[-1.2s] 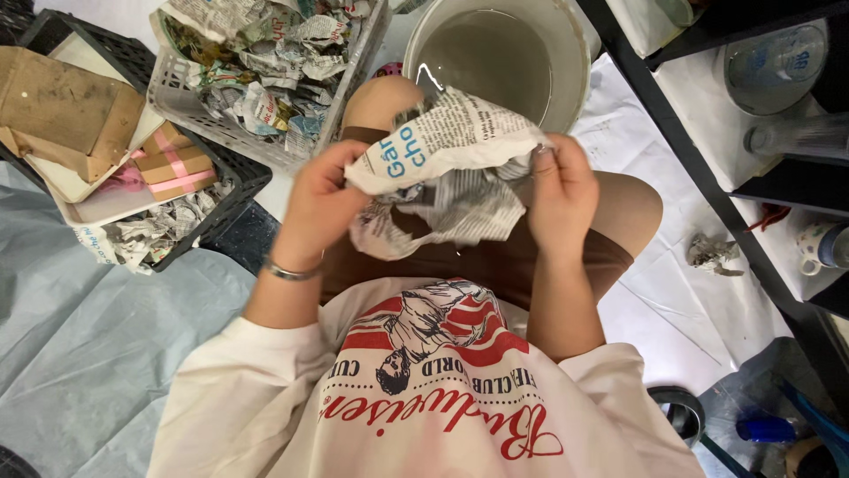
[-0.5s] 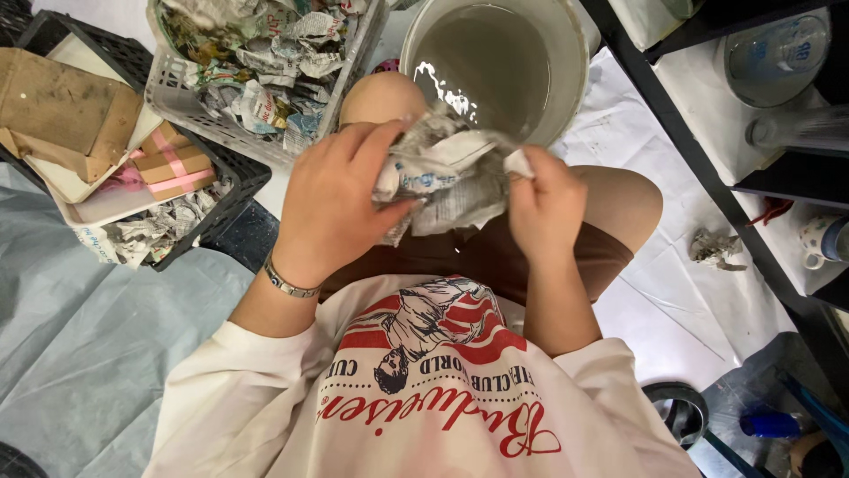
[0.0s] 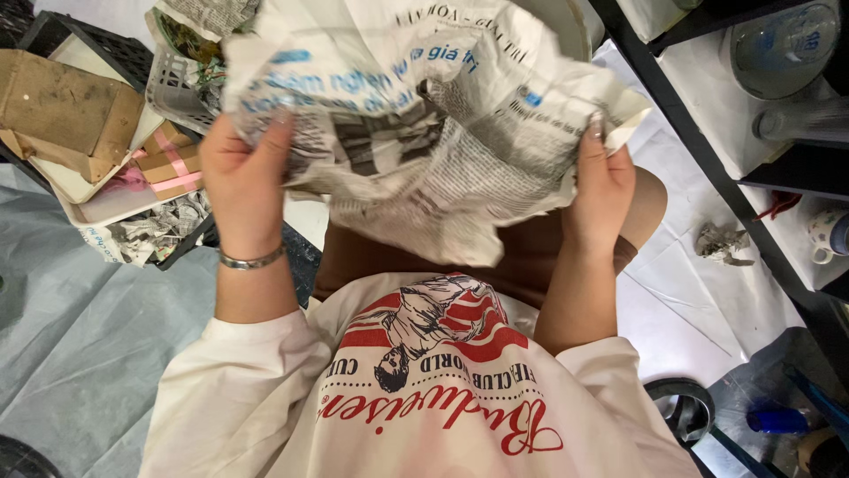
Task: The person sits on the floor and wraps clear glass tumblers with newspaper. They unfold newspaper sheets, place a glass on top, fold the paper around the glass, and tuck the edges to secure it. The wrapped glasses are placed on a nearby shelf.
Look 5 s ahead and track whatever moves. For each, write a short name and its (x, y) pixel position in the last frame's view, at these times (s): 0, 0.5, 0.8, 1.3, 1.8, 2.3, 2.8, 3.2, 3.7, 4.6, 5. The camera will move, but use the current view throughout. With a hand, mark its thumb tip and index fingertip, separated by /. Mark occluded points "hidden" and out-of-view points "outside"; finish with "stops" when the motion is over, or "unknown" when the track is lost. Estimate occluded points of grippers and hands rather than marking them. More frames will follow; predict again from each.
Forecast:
newspaper sheet with blue headline: (424, 126) (427, 144) (418, 139) (399, 122) (417, 135) (409, 126) (425, 133) (434, 139) (434, 139) (428, 132) (421, 140)
small torn newspaper scrap: hidden hidden hidden hidden hidden hidden hidden (253, 113) (193, 67) outside outside
left hand: (286, 117)/(286, 109) (248, 102)/(259, 110) (247, 99)/(263, 113) (220, 98)/(241, 105) (248, 109)/(265, 123) (285, 113)/(288, 138) (278, 115)/(281, 130) (210, 101)/(221, 120) (188, 91)/(191, 80) (263, 94)/(241, 64) (284, 72)/(265, 48)
right hand: (594, 129)/(584, 111) (609, 114)/(602, 108) (576, 129)/(594, 96) (552, 137)/(544, 138) (576, 126)/(573, 131) (491, 150)/(494, 104) (383, 199)/(382, 146) (384, 202)/(381, 148) (385, 197)/(375, 158) (383, 189)/(367, 158) (374, 197)/(358, 176)

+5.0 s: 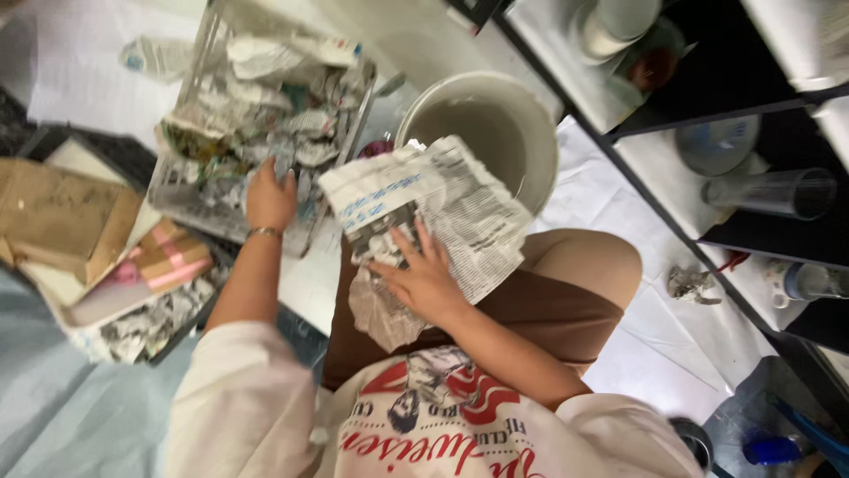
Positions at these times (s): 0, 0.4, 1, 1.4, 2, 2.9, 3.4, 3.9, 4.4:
newspaper sheet with blue headline: (424, 232) (420, 263) (440, 266) (431, 253) (426, 245) (406, 266) (388, 278) (392, 280) (381, 264)
left hand: (292, 176)/(274, 157) (402, 258)/(410, 217) (417, 277)/(380, 232) (343, 250)/(345, 255) (339, 243)/(332, 248) (296, 215)/(287, 216) (472, 303)/(444, 234) (459, 337)/(468, 280) (469, 348)/(470, 303)
right hand: (386, 287)/(370, 270) (408, 360)/(382, 365) (494, 292)/(529, 243) (494, 277)/(491, 259) (497, 271)/(485, 258) (527, 207)/(527, 206) (499, 295)/(503, 292) (570, 287)/(568, 275) (760, 220)/(795, 217)

